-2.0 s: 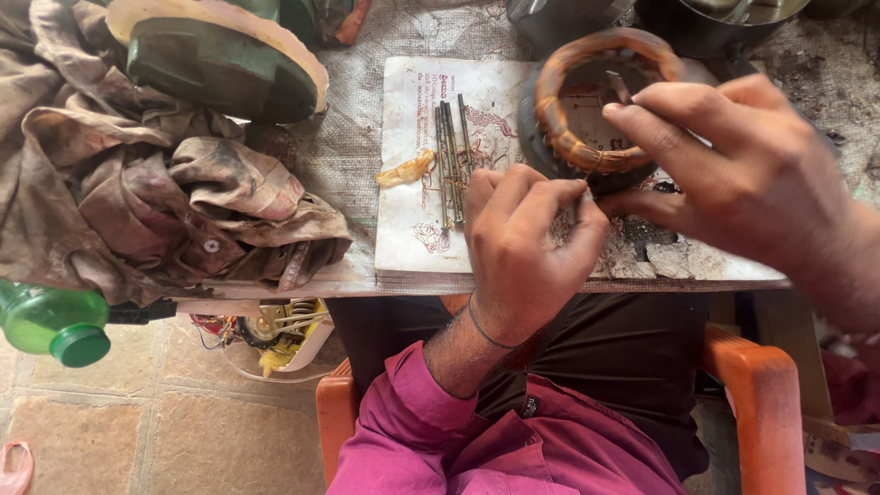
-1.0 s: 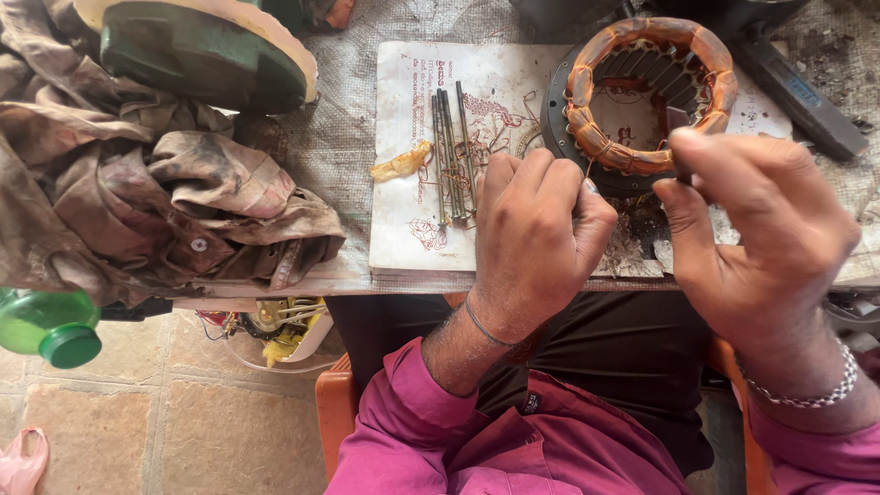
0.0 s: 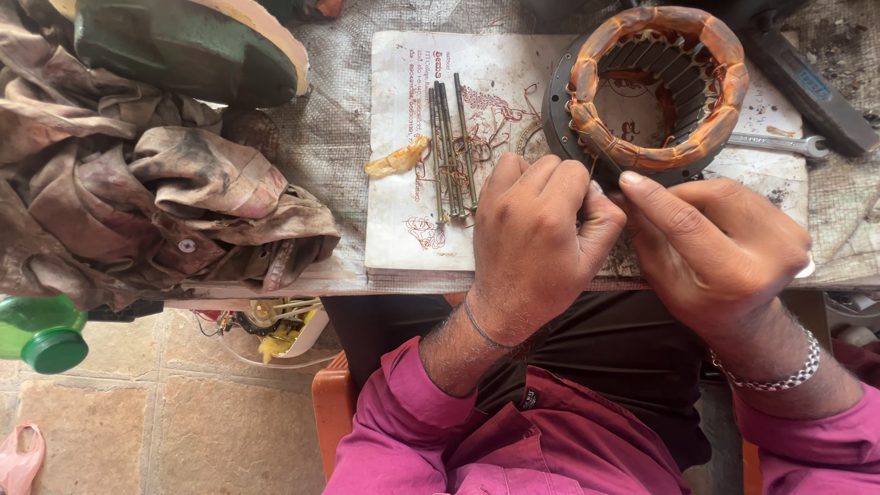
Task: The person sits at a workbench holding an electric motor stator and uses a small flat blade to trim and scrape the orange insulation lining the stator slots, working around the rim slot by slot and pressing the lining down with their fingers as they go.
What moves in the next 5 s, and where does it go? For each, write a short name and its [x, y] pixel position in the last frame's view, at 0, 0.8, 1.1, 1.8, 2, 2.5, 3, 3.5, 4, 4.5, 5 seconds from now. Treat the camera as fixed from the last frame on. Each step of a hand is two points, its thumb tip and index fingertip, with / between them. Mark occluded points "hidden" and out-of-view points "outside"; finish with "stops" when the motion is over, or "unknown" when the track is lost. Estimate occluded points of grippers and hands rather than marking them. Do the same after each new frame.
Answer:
motor stator with copper windings: [649, 94] [650, 94] [650, 95] [649, 94] [651, 93] [651, 95] [649, 96] [649, 98] [644, 94] [622, 85] [620, 88]
small flat metal blade: [609, 177] [619, 182] [619, 185] [602, 176] [609, 181] [708, 105] [724, 140] [717, 141] [761, 134] [750, 155] [725, 156]
left hand: [603, 194]/[576, 207] [603, 193]/[574, 208] [604, 192]/[575, 208] [607, 191]/[578, 203] [610, 195]/[577, 210] [592, 168]/[567, 184] [569, 172]/[562, 154] [535, 165]/[526, 97] [619, 181]/[622, 128] [618, 169]/[615, 124] [611, 176]/[615, 121]
right hand: [633, 197]/[631, 173] [652, 200]/[645, 182] [652, 206]/[638, 186] [649, 200]/[617, 170] [654, 209]/[626, 177] [723, 171]/[747, 131] [729, 162]/[757, 151] [724, 160]/[750, 155] [757, 151]/[784, 148] [748, 158]/[779, 156] [734, 160]/[765, 154]

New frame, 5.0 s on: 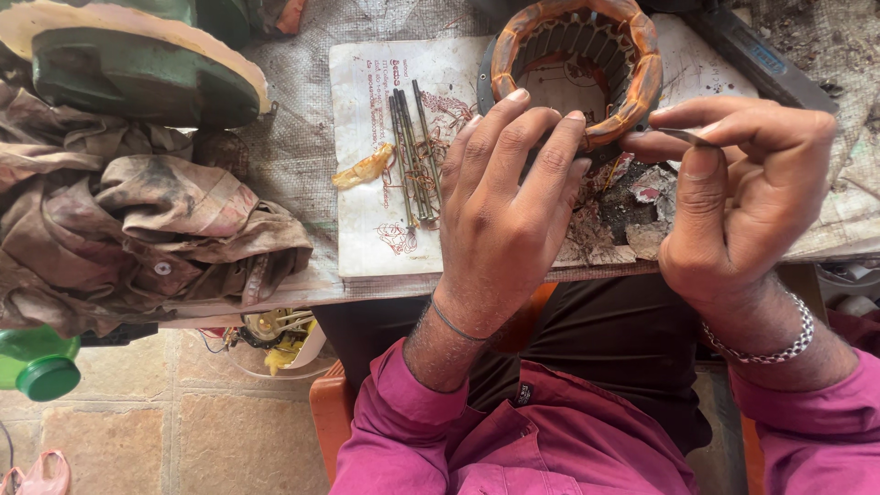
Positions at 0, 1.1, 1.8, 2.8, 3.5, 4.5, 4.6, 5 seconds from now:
motor stator with copper windings: [571, 80] [571, 80] [572, 81] [573, 83] [572, 82] [568, 87] [562, 91] [553, 98]
small flat metal blade: [686, 138] [685, 135] [669, 145] [686, 181] [713, 137] [632, 117] [624, 115] [592, 152]
left hand: [578, 166]/[574, 112] [579, 190]/[606, 151] [570, 201]/[608, 165] [575, 206]/[601, 158] [580, 207]/[600, 178] [563, 188]/[563, 169] [551, 183]/[543, 171] [535, 184]/[522, 178]
right hand: [695, 141]/[726, 132] [698, 147]/[727, 130] [688, 150]/[712, 141] [684, 180]/[691, 160] [700, 148]/[725, 129] [643, 158]/[642, 134] [651, 157]/[653, 126] [616, 170]/[626, 156]

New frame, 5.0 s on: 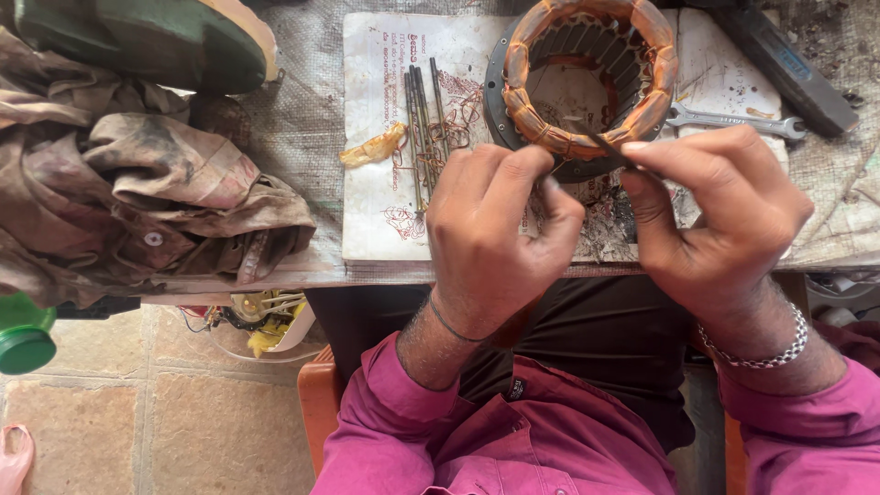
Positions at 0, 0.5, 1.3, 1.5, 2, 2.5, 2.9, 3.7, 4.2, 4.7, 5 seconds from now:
small flat metal blade: [608, 147] [577, 169] [607, 147] [618, 151] [573, 170] [569, 171] [569, 170] [563, 169] stops
left hand: [550, 176]/[538, 169] [571, 179]/[544, 200] [563, 168]/[542, 188] [556, 164]/[538, 182] [553, 169]/[537, 182] [556, 168]/[536, 184] [556, 168]/[538, 186] [556, 170]/[536, 185] [554, 170]/[534, 187] [554, 170]/[532, 191] [549, 169]/[527, 195]
right hand: [630, 168]/[643, 153] [629, 184]/[597, 162] [642, 172]/[639, 155] [646, 172]/[647, 152] [608, 185]/[593, 167] [613, 198]/[587, 168] [608, 203]/[585, 164] [606, 208]/[578, 167] [607, 211]/[581, 173] [604, 215]/[582, 178] [608, 222]/[579, 180]

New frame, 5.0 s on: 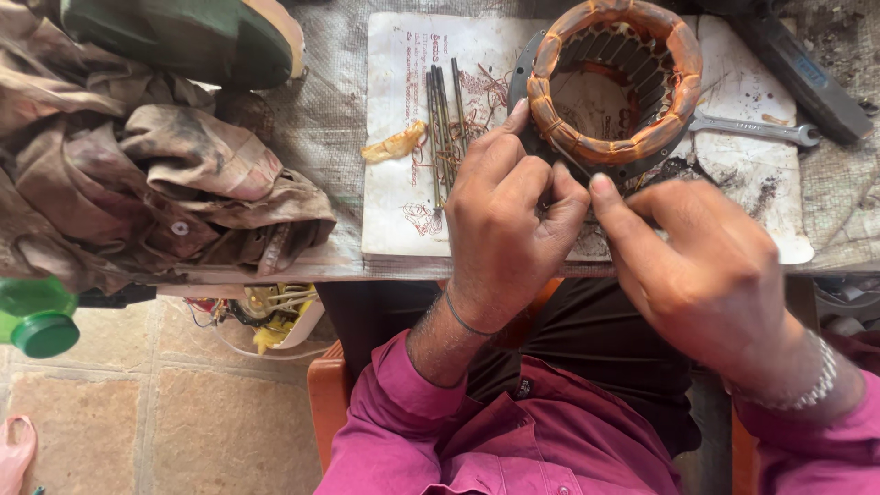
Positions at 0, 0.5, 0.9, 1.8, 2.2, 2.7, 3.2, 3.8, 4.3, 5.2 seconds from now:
small flat metal blade: [575, 166] [573, 165] [579, 172] [569, 171] [578, 175] [563, 171] [557, 159] stops
right hand: [621, 223]/[594, 180] [617, 217]/[592, 177] [620, 220]/[598, 183] [619, 229]/[592, 187] [620, 228]/[593, 178] [613, 234]/[586, 190] [605, 225]/[584, 188] [607, 231]/[585, 187] stops

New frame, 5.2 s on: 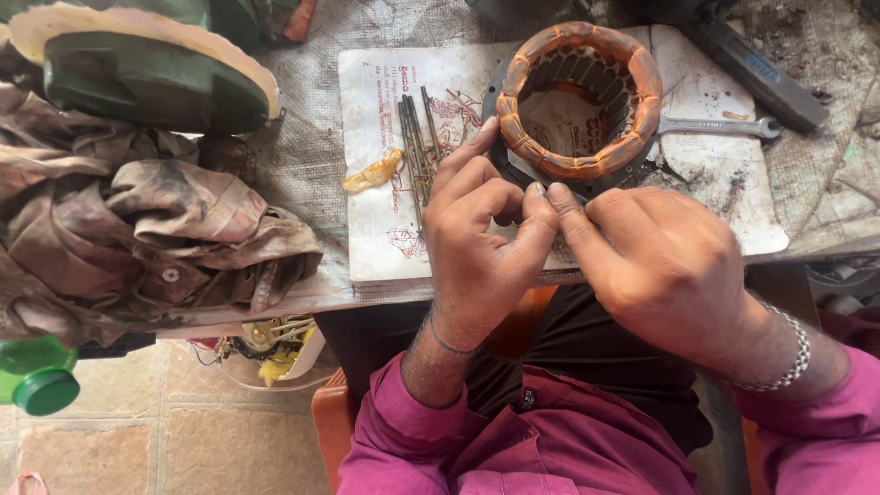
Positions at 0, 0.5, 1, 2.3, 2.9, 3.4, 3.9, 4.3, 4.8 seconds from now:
small flat metal blade: [531, 173] [555, 187] [623, 136] [590, 186] [586, 181] [581, 167] [585, 164] [569, 168] [561, 166]
left hand: [535, 189]/[522, 216] [537, 188]/[524, 212] [557, 193]/[524, 191] [551, 186]/[537, 190] [554, 194]/[534, 201] [555, 193]/[533, 202] [555, 193]/[533, 202] [554, 195]/[534, 207] [549, 194]/[532, 200]
right hand: [590, 237]/[557, 191] [606, 244]/[579, 207] [660, 167]/[666, 150] [614, 191]/[624, 186] [605, 187]/[616, 184] [603, 191]/[601, 166] [607, 192]/[606, 165] [596, 192]/[594, 164] [583, 197]/[580, 160]

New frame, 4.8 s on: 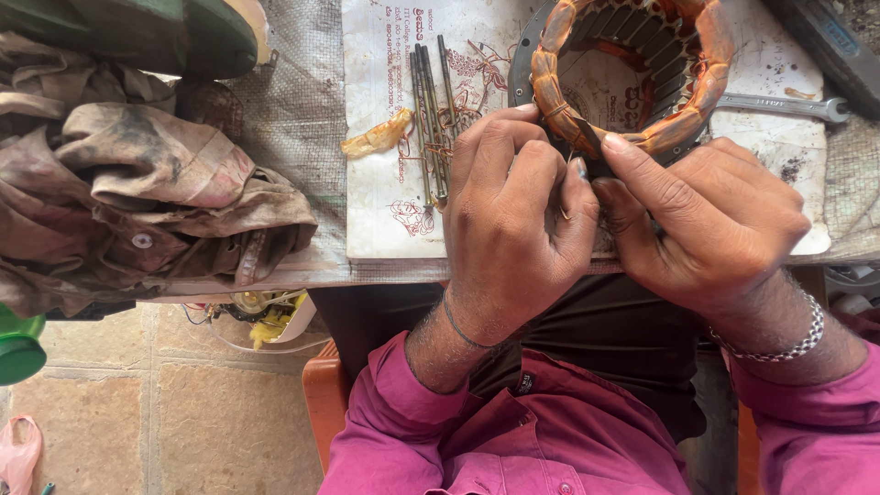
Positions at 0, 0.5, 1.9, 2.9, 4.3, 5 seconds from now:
small flat metal blade: [590, 142] [590, 143] [616, 133] [619, 127] [621, 120] [630, 134]
left hand: [573, 174]/[554, 179] [575, 172]/[553, 182] [597, 176]/[560, 136] [608, 157]/[549, 73] [603, 166]/[586, 170] [603, 173]/[582, 178]
right hand: [610, 179]/[614, 137] [617, 176]/[617, 137] [625, 171]/[636, 128] [637, 170]/[654, 129] [645, 159]/[652, 126] [638, 154]/[646, 121]

